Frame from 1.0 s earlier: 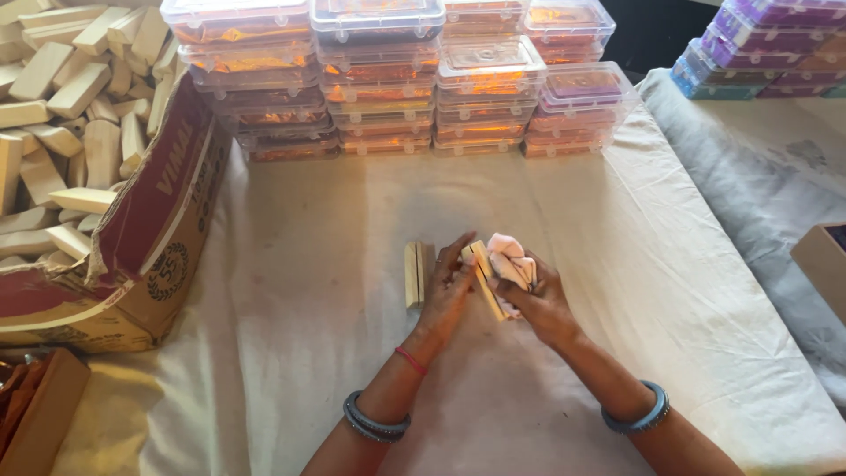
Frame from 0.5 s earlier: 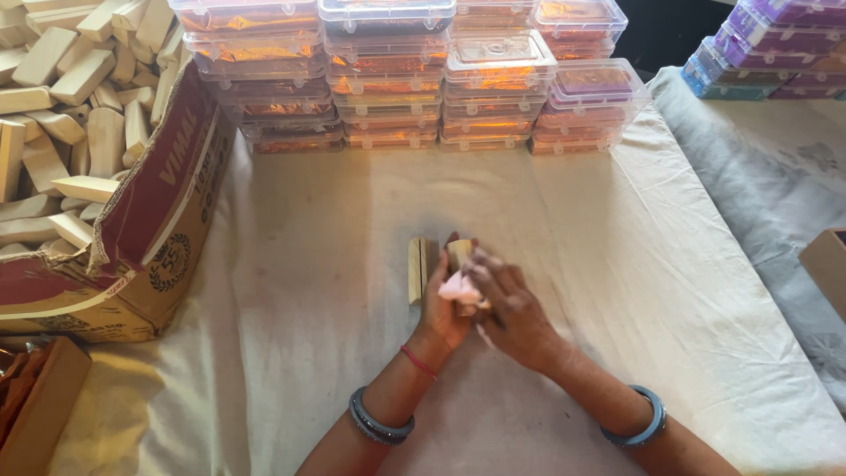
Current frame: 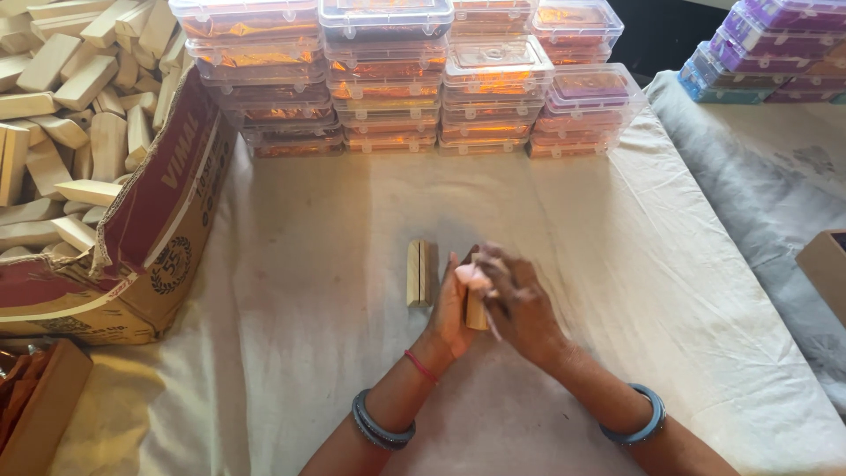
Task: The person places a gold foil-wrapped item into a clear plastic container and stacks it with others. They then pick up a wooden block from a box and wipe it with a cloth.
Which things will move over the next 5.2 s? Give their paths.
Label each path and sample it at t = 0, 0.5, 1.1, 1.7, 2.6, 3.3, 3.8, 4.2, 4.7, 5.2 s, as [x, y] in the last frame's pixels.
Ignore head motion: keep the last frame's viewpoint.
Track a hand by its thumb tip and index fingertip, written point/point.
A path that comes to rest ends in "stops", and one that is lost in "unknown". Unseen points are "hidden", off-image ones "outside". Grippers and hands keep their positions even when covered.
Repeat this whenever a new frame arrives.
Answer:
slotted wooden block: [477, 296] [493, 302] [462, 272] [480, 298] [466, 272] [463, 290] [459, 273] [486, 307] [456, 269] [484, 265]
pink cloth: [476, 279] [513, 251] [468, 301] [501, 266] [464, 305] [471, 285] [488, 304] [515, 277] [464, 321] [595, 261]
left hand: [450, 254]/[488, 247] [495, 276]/[505, 265] [444, 251]/[466, 240] [472, 264]/[491, 258] [451, 254]/[470, 253] [449, 253]/[469, 247] [455, 255]/[470, 269] [481, 272]/[500, 286] [453, 260]/[462, 257] [494, 275]/[477, 235]
right hand: [488, 289]/[484, 257] [512, 259]/[513, 244] [479, 330]/[463, 304] [497, 293]/[492, 265] [473, 329]/[460, 300] [474, 305]/[475, 265] [483, 326]/[476, 296] [507, 284]/[503, 256] [474, 344]/[458, 307] [603, 264]/[602, 242]

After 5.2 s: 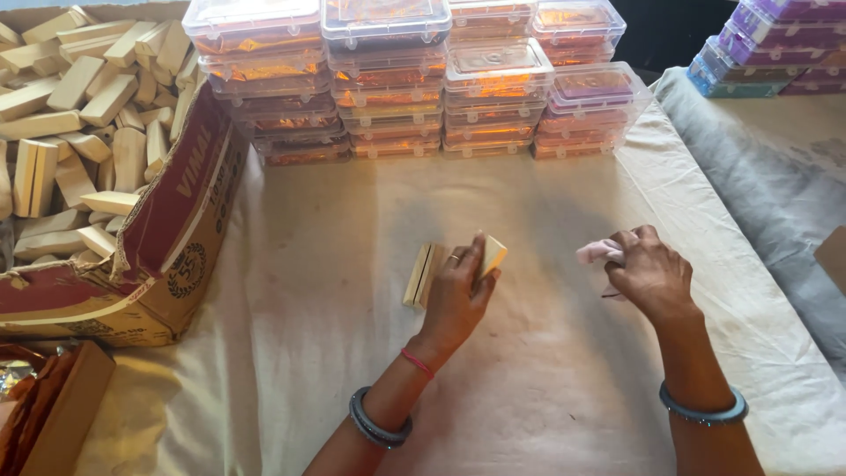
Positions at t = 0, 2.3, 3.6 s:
slotted wooden block: [486, 260] [497, 294] [497, 294]
right hand: [609, 258]/[609, 236] [525, 284]/[511, 263] [551, 276]/[540, 254]

